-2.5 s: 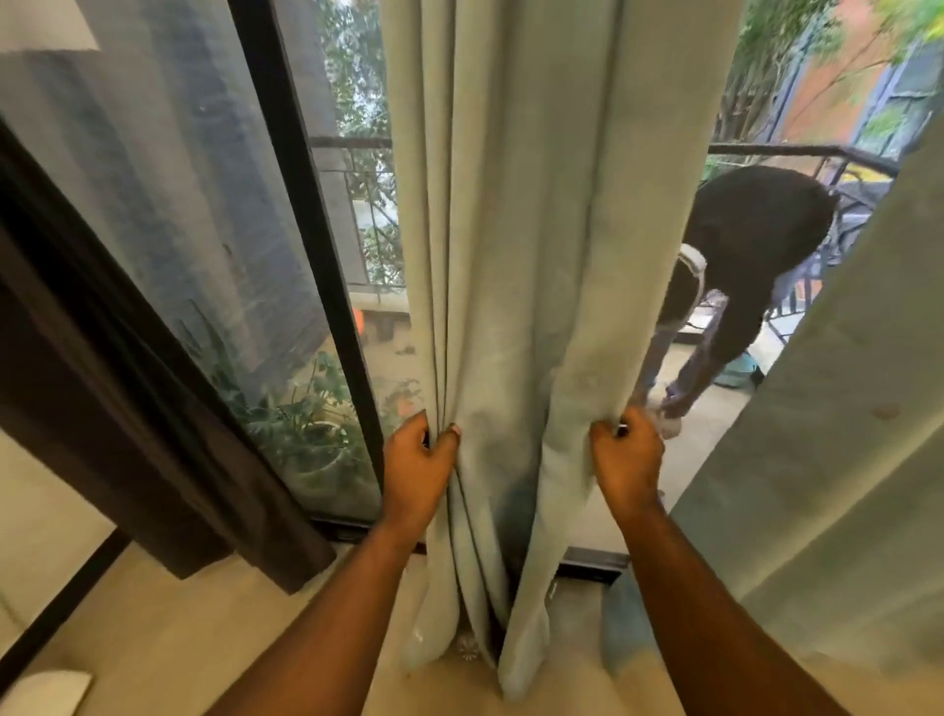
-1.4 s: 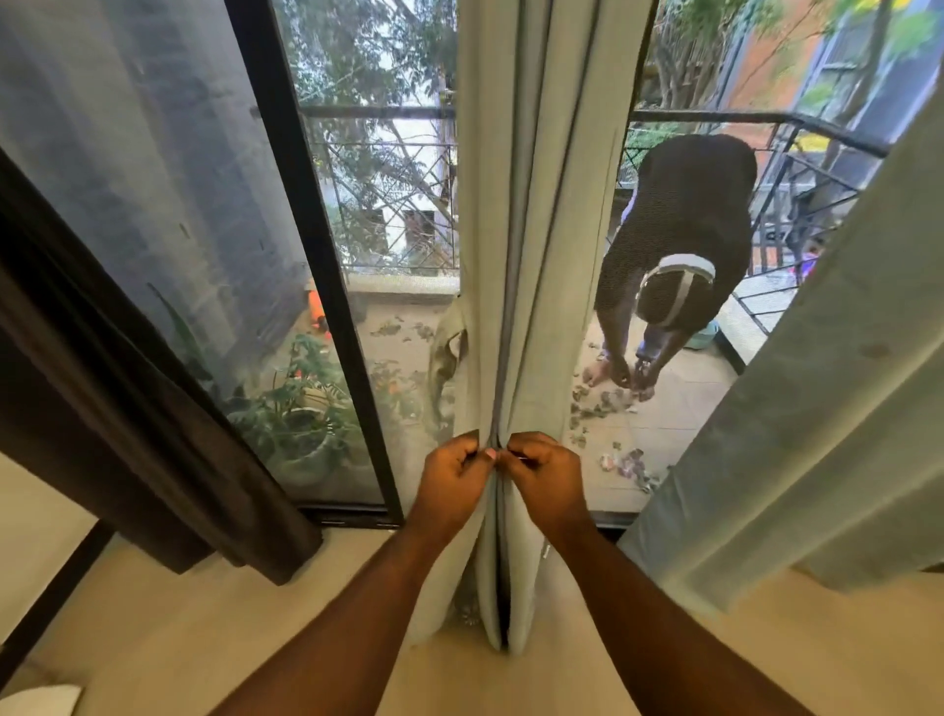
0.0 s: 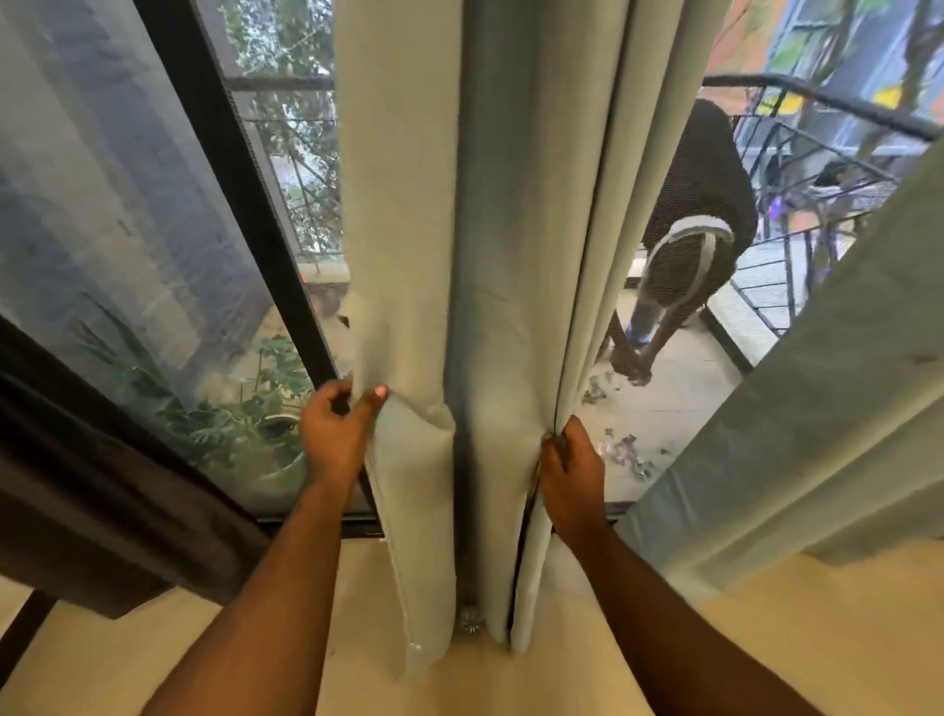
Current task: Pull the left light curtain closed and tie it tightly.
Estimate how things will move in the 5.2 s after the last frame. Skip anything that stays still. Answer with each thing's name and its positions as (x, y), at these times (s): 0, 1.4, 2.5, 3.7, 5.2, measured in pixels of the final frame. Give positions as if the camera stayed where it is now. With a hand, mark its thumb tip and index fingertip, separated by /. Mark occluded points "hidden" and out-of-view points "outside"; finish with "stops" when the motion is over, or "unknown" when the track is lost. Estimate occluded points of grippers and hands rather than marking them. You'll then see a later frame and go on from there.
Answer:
light grey-green curtain: (479, 340) (531, 339) (523, 345) (518, 305) (515, 295)
left hand: (381, 388)/(368, 390) (502, 427)/(495, 397) (532, 447)/(530, 411) (537, 391)/(532, 355) (452, 340)/(472, 380)
right hand: (549, 439)/(547, 452) (548, 467)/(540, 473) (536, 415)/(516, 409) (526, 361)/(520, 314) (514, 350)/(503, 329)

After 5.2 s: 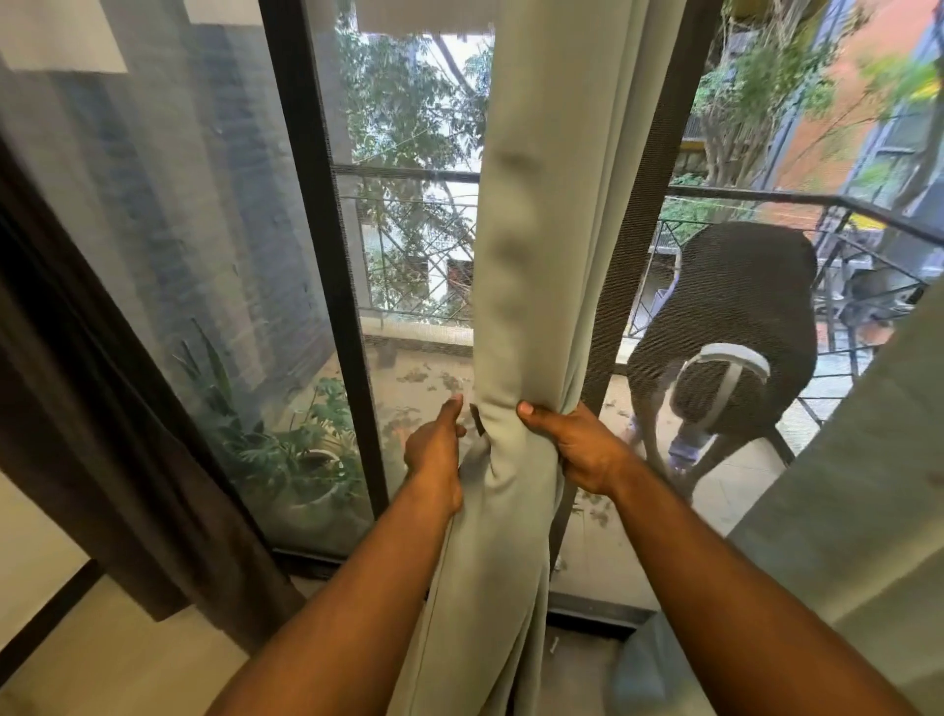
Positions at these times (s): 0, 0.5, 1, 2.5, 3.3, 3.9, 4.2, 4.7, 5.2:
light grey-green curtain: (524, 362) (533, 354) (526, 343) (482, 343) (495, 340) (527, 334) (536, 323) (543, 326) (530, 333)
fabric curtain tie-back strap: hidden (447, 368) (542, 452) (536, 442) (521, 429) (536, 404) (531, 407) (529, 419) (513, 411)
left hand: (467, 393)/(480, 432) (474, 378)/(460, 376) (534, 428)/(549, 376) (490, 405)/(448, 332) (504, 398)/(469, 323) (521, 391)/(458, 327) (540, 381)/(518, 336) (515, 371)/(478, 324) (494, 403)/(480, 356)
right hand: (516, 409)/(510, 390) (523, 413)/(515, 394) (513, 392)/(528, 363) (661, 480)/(652, 442) (543, 453)/(542, 440) (552, 315)/(544, 296) (560, 315)/(563, 301) (542, 305)/(506, 323) (516, 426)/(513, 401)

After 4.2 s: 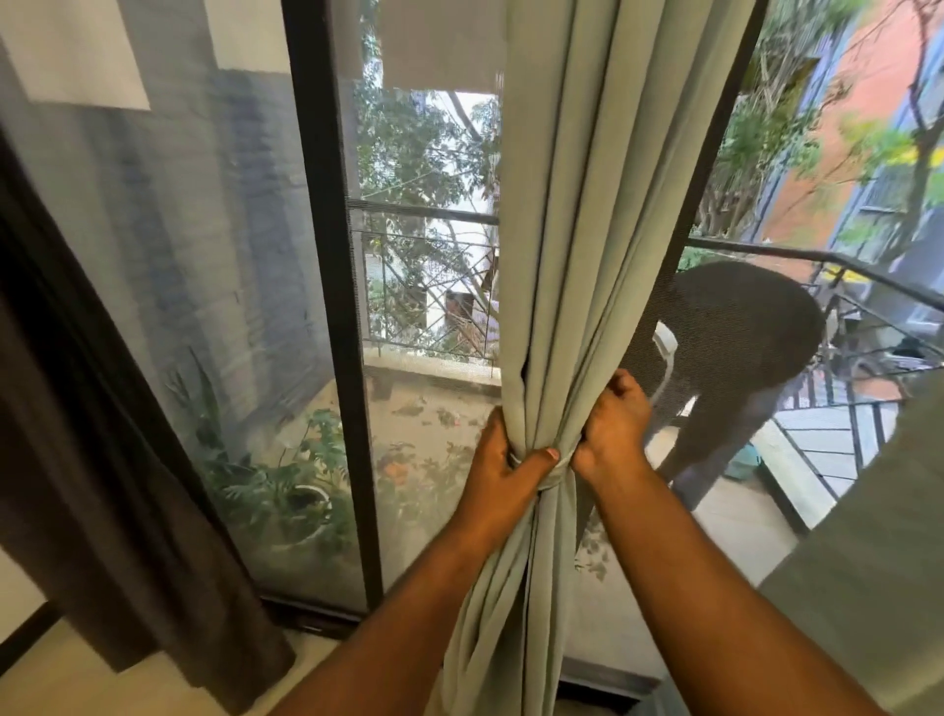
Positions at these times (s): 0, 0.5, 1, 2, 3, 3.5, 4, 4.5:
light grey-green curtain: (555, 384) (563, 388) (550, 397) (571, 398) (555, 379) (564, 362) (559, 365) (594, 351)
fabric curtain tie-back strap: (546, 472) (544, 486) (528, 478) (550, 463) (544, 447) (571, 459) (553, 455) hidden
left hand: (560, 450)/(536, 396) (532, 436)/(494, 383) (509, 469)/(498, 421) (528, 470)/(540, 457) (523, 417)/(534, 371) (571, 384)/(567, 369) (566, 416)/(551, 370) (649, 443)/(649, 436)
right hand: (579, 376)/(582, 362) (561, 366)/(525, 385) (533, 498)/(531, 469) (547, 510)/(558, 509) (528, 471)/(531, 449) (605, 492)/(605, 469) (583, 483)/(586, 449) (664, 472)/(659, 445)

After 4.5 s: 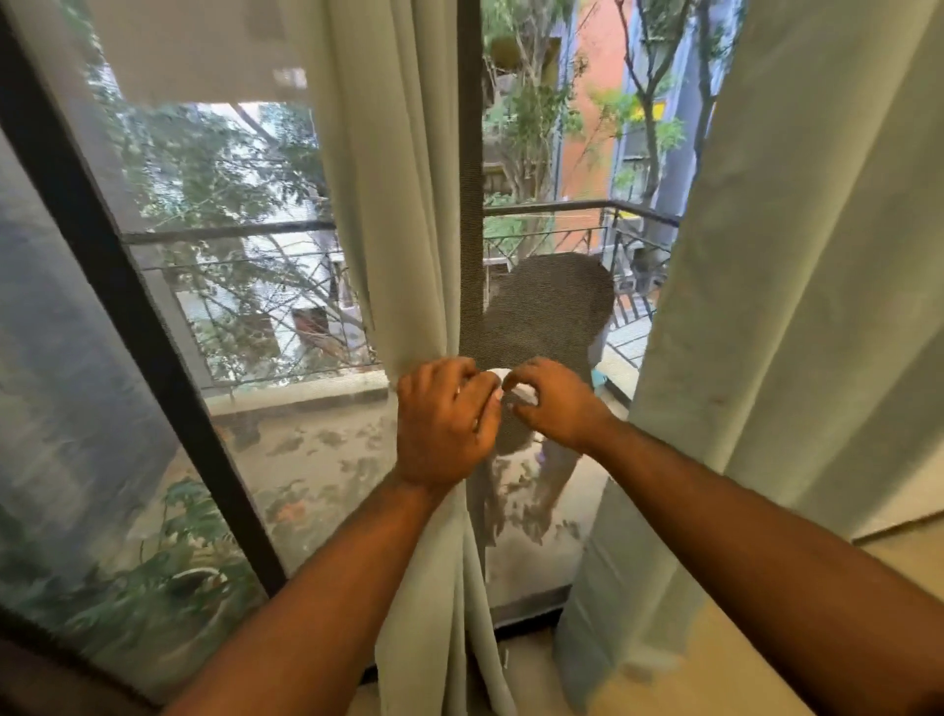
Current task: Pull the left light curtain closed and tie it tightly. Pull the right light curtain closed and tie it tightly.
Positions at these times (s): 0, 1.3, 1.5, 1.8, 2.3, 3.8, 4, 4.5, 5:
light grey-green curtain: (782, 325) outside outside outside outside outside outside outside outside
left hand: (488, 387)/(487, 382) outside outside outside outside unknown
right hand: (513, 407)/(504, 387) outside outside outside outside outside outside outside outside

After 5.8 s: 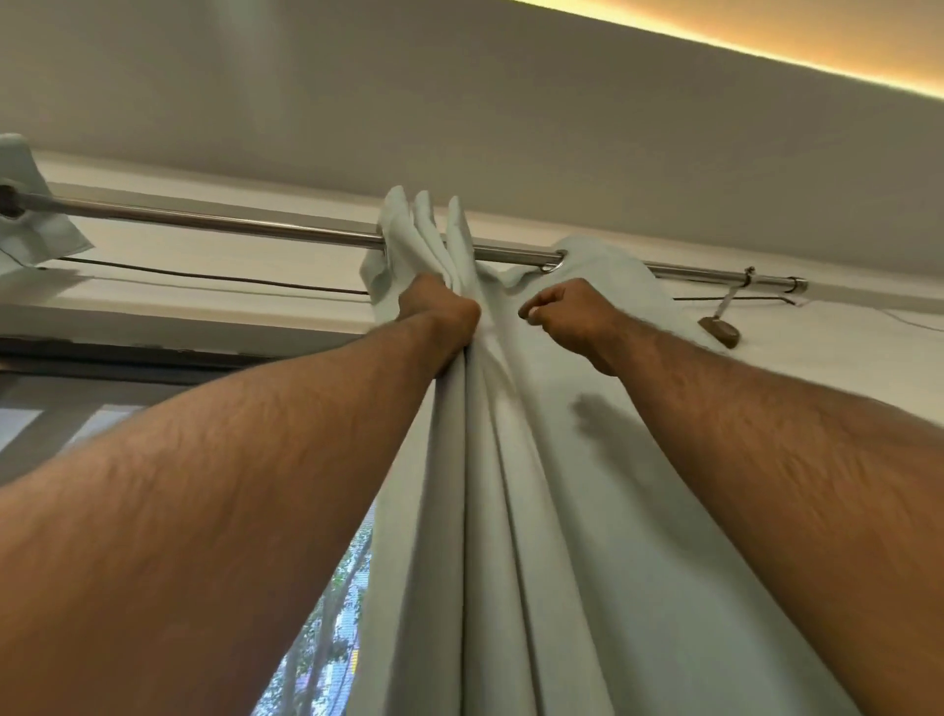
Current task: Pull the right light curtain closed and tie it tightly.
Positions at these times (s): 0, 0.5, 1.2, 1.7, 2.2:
light grey-green curtain: (546, 502) (680, 500) (403, 488) (505, 506) (438, 488)
left hand: (470, 316)/(456, 300) (583, 317)/(596, 309) (414, 303)/(397, 259) (475, 324)/(461, 302) (454, 274)/(457, 283)
right hand: (536, 317)/(516, 317) (702, 360)/(720, 323) (448, 318)/(433, 285) (517, 299)/(557, 312) (455, 271)/(440, 265)

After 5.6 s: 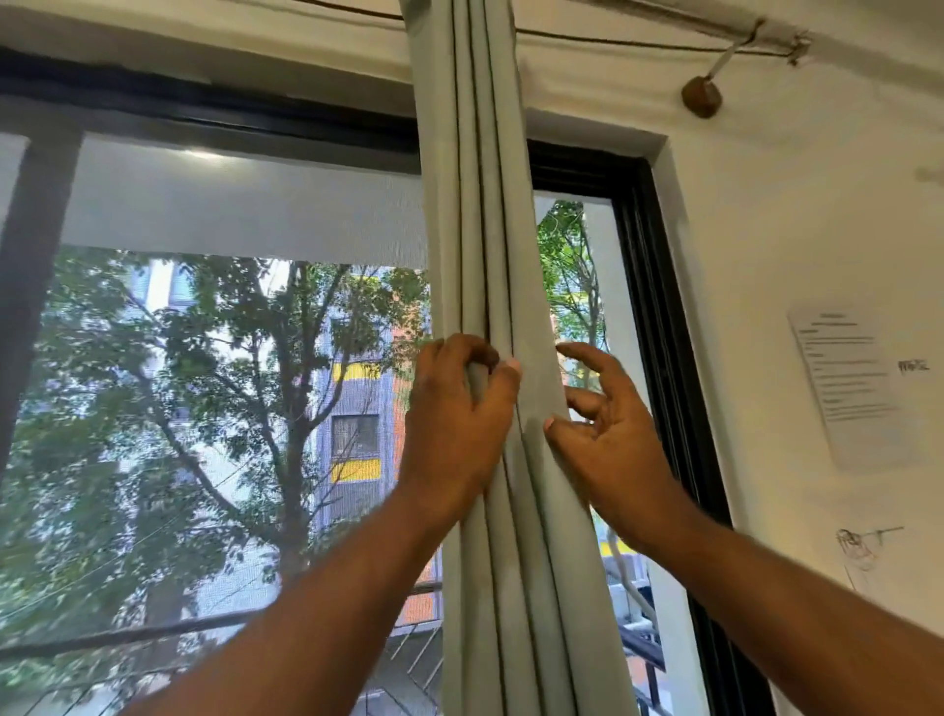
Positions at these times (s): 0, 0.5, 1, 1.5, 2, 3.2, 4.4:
light grey-green curtain: (509, 399) (474, 434) (491, 429) (467, 439) (470, 453) (518, 553) (451, 707)
left hand: (509, 358)/(503, 353) (472, 428)/(469, 444) (467, 453)/(459, 405) (441, 460)/(460, 453) (408, 482)/(407, 447) (518, 570)/(491, 540) outside
right hand: (559, 438)/(544, 381) (510, 484)/(502, 474) (555, 498)/(548, 462) (452, 525)/(465, 491) (523, 517)/(519, 515) (525, 684)/(526, 592) outside

